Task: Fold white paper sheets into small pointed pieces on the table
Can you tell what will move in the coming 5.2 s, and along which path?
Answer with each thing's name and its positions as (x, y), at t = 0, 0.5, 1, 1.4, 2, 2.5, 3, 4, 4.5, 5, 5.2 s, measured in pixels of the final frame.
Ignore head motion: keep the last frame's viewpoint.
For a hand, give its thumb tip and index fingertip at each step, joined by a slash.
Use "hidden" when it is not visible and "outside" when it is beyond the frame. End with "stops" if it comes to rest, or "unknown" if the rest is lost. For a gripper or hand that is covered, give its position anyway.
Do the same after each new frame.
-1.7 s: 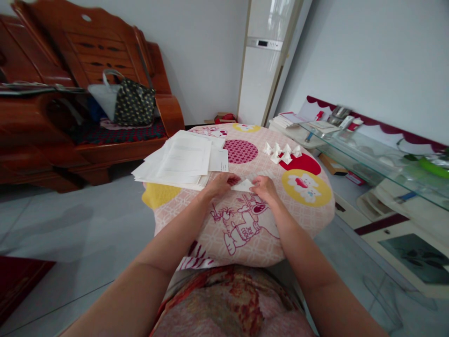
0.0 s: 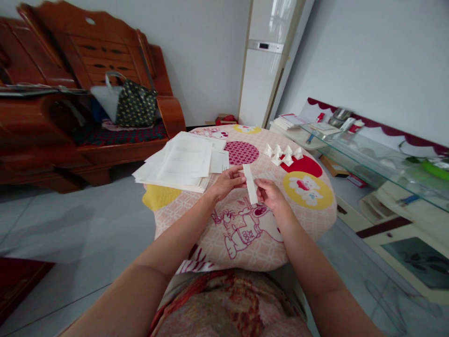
small folded white paper: (250, 184) (250, 183) (246, 181) (247, 171) (248, 186) (251, 185) (249, 187) (248, 188) (247, 189) (247, 190) (247, 193)
left hand: (248, 180)/(249, 171) (249, 180)/(251, 171) (242, 180)/(238, 168) (243, 175)/(243, 178) (245, 184)/(246, 188) (253, 192)/(251, 183) (254, 193)/(253, 181) (249, 185)/(247, 186) (251, 183)/(249, 178) (251, 181)/(249, 179) (252, 185)/(251, 180)
right hand: (253, 181)/(256, 187) (252, 180)/(254, 187) (251, 181)/(255, 189) (250, 181)/(249, 187) (252, 183)/(250, 179) (255, 183)/(254, 184) (255, 182)/(254, 187) stops

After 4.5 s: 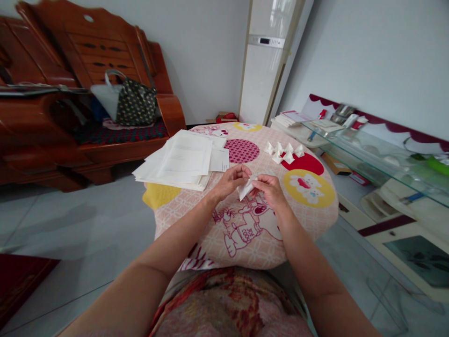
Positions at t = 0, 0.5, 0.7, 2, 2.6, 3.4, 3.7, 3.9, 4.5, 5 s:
left hand: (251, 181)/(249, 176) (251, 179)/(249, 177) (252, 183)/(251, 178) (251, 184)/(246, 185) (252, 183)/(250, 178) (251, 185)/(247, 187) (239, 173)/(237, 174) (240, 173)/(236, 170) (249, 181)/(248, 173) (249, 184)/(251, 175)
right hand: (251, 182)/(254, 188) (254, 182)/(257, 187) (254, 183)/(256, 187) (250, 182)/(255, 188) (254, 176)/(252, 186) (265, 172)/(268, 181) (261, 177)/(263, 181) (255, 183)/(255, 177) (249, 184)/(245, 174) (255, 180)/(252, 180)

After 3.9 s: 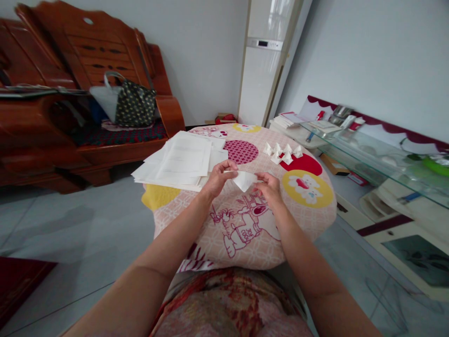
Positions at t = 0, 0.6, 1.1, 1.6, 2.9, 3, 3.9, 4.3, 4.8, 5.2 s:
small folded white paper: (244, 181) (242, 180) (248, 186) (248, 187) (248, 190) (248, 190) (253, 183) (250, 179) (248, 183) (246, 187)
left hand: (238, 174)/(234, 171) (248, 182)/(247, 174) (248, 184)/(250, 176) (251, 183)/(249, 176) (249, 182)/(246, 178) (250, 183)/(246, 178) (248, 182)/(247, 183) (246, 178)/(245, 177) (247, 184)/(247, 182) (247, 188)/(252, 186)
right hand: (254, 184)/(253, 177) (248, 184)/(244, 175) (253, 180)/(251, 181) (254, 179)/(253, 181) (250, 183)/(252, 184) (250, 183)/(252, 184) (261, 174)/(263, 180) (257, 180)/(256, 182) (253, 188)/(251, 188) (252, 184)/(252, 185)

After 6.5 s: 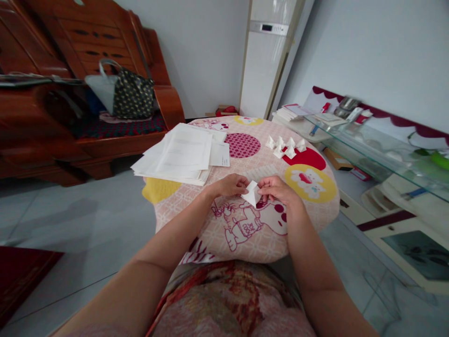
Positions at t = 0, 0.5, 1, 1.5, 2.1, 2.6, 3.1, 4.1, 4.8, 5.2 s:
small folded white paper: (251, 194) (253, 197) (256, 198) (253, 196) (252, 196) (254, 182) (248, 169) (247, 170) stops
left hand: (248, 195)/(248, 192) (250, 192)/(254, 190) (251, 203)/(256, 209) (246, 196)/(252, 201) (244, 208)/(251, 200) (248, 188)/(246, 189) (253, 160)/(246, 170) (239, 168)/(237, 172) stops
right hand: (258, 193)/(257, 192) (257, 195)/(257, 190) (256, 192)/(255, 188) (257, 194)/(256, 190) (256, 191)/(258, 192) (261, 180)/(261, 181) (255, 169)/(264, 174) (250, 168)/(251, 171) stops

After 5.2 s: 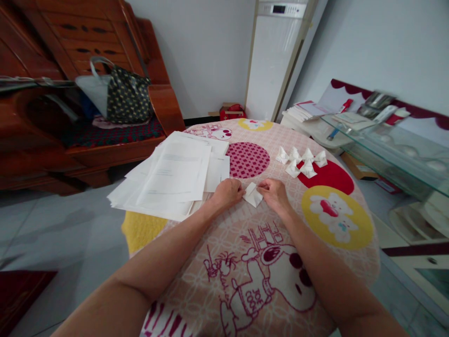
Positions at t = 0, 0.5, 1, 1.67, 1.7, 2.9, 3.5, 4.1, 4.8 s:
small folded white paper: (253, 195) (254, 196) (257, 196) (253, 196) (253, 196) (250, 192) (253, 194) (255, 196) (261, 204)
left hand: (242, 191)/(239, 194) (244, 193)/(253, 196) (252, 201)/(253, 196) (250, 199)/(255, 191) (249, 198)/(255, 191) (239, 190)/(251, 186) (252, 188)/(250, 191) (254, 189)/(251, 187) (257, 202)/(250, 202)
right hand: (256, 189)/(256, 190) (259, 189)/(258, 190) (262, 191)/(262, 189) (257, 196)/(253, 196) (256, 198)/(252, 198) (254, 205)/(254, 205) (260, 192)/(260, 196) stops

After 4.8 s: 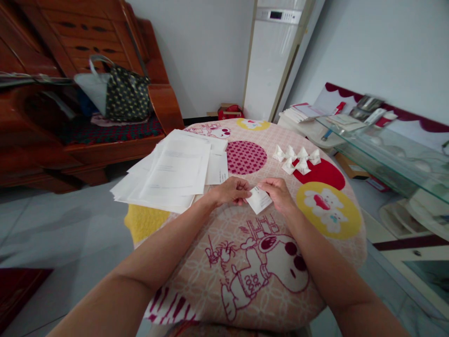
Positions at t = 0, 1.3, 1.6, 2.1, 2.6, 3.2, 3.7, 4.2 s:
left hand: (255, 196)/(248, 196) (243, 200)/(254, 196) (248, 201)/(252, 197) (244, 193)/(244, 195) (245, 191)/(243, 194) (245, 190)/(242, 192) (244, 191)/(238, 194) (244, 191)/(237, 193)
right hand: (257, 184)/(260, 190) (257, 203)/(254, 200) (257, 199)/(257, 204) (261, 195)/(262, 199) stops

